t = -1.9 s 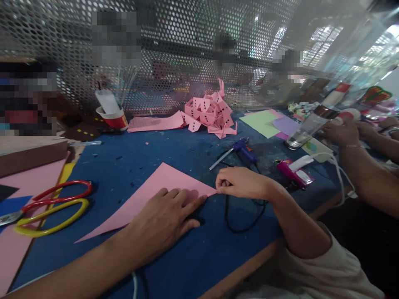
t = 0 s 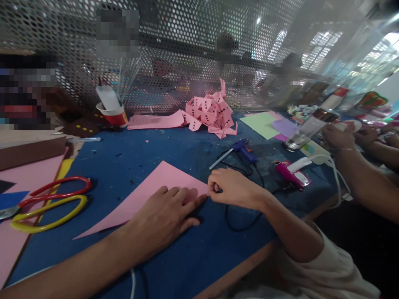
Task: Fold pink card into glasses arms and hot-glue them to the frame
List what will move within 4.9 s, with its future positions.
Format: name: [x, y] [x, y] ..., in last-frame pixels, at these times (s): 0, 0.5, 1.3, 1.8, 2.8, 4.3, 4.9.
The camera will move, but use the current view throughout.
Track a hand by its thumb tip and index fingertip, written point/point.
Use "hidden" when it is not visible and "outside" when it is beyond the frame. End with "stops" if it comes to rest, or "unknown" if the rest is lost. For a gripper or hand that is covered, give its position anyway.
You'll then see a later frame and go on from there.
left hand: [198, 221]/[204, 197] [199, 221]/[205, 197] [199, 220]/[205, 197] [198, 220]/[205, 197] [129, 220]/[132, 220] [109, 226]/[109, 231] [103, 227]/[102, 234]
right hand: [212, 191]/[214, 193] [218, 187]/[219, 190] [220, 190]/[217, 191] [226, 185]/[218, 188] [206, 194]/[204, 196] [156, 209]/[156, 213] [156, 210]/[155, 212]

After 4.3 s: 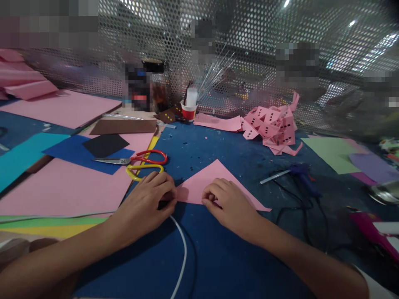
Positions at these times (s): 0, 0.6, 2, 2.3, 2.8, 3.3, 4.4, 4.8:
left hand: [173, 196]/[173, 200] [170, 195]/[169, 200] [162, 194]/[161, 196] [161, 194]/[162, 193] [171, 195]/[175, 196] [184, 195]/[178, 200] [178, 195]/[176, 199] [176, 195]/[174, 199]

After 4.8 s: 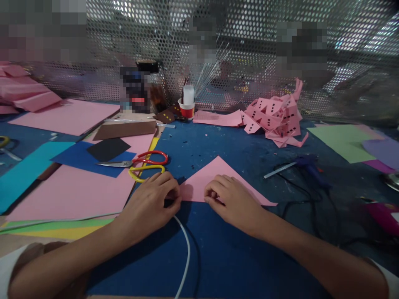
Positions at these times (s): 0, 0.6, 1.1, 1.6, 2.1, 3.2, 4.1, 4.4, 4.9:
left hand: [178, 194]/[176, 198] [172, 195]/[172, 199] [168, 195]/[167, 198] [163, 196]/[162, 198] [161, 195]/[160, 197] [168, 193]/[162, 197] [162, 195]/[158, 197] [159, 195]/[156, 197] [172, 196]/[174, 198]

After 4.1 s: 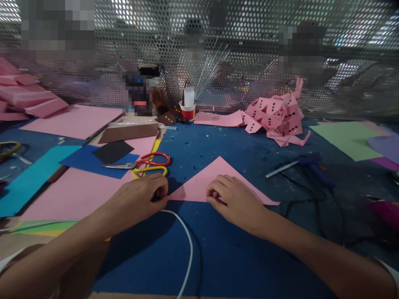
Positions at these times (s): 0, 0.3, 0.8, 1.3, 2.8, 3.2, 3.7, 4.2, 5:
pink triangular card: [216, 176] [216, 176] [217, 177] [216, 175] [221, 183] stops
left hand: [165, 196]/[161, 197] [162, 196]/[159, 197] [175, 196]/[176, 198] [184, 200]/[185, 204] [193, 197]/[189, 200] [195, 198]/[194, 199] [197, 195]/[195, 200] [195, 196]/[194, 201] [196, 194]/[190, 199]
right hand: [212, 197]/[211, 200] [211, 197]/[211, 200] [211, 196]/[211, 200] [206, 197]/[209, 199] [237, 203]/[232, 204] [235, 199]/[232, 202] [232, 204]/[230, 201] [233, 200]/[232, 203] [233, 199]/[238, 203]

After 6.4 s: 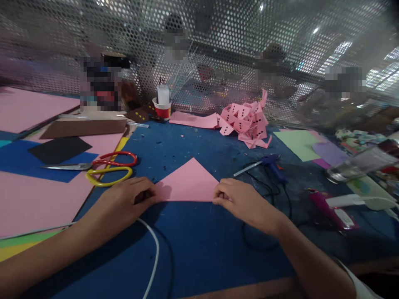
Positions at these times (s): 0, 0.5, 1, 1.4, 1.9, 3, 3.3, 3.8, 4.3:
left hand: [162, 196]/[155, 198] [160, 194]/[154, 197] [160, 195]/[154, 196] [158, 195]/[153, 195] [158, 195]/[152, 196] [162, 198]/[166, 201] [176, 195]/[170, 201] [176, 195]/[171, 199] [177, 195]/[173, 197]
right hand: [216, 199]/[216, 203] [219, 197]/[224, 201] [224, 197]/[231, 200] stops

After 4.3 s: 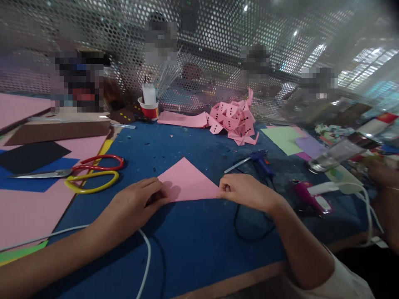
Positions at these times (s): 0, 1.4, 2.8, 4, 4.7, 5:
left hand: [168, 197]/[164, 199] [169, 197]/[175, 199] [172, 199]/[174, 200] [165, 195]/[169, 200] [160, 198]/[159, 202] [152, 198]/[149, 201]
right hand: [218, 195]/[225, 197] [194, 198]/[197, 199] [186, 200]/[190, 200] [197, 197]/[199, 197] [209, 194]/[207, 196] [210, 194]/[208, 196]

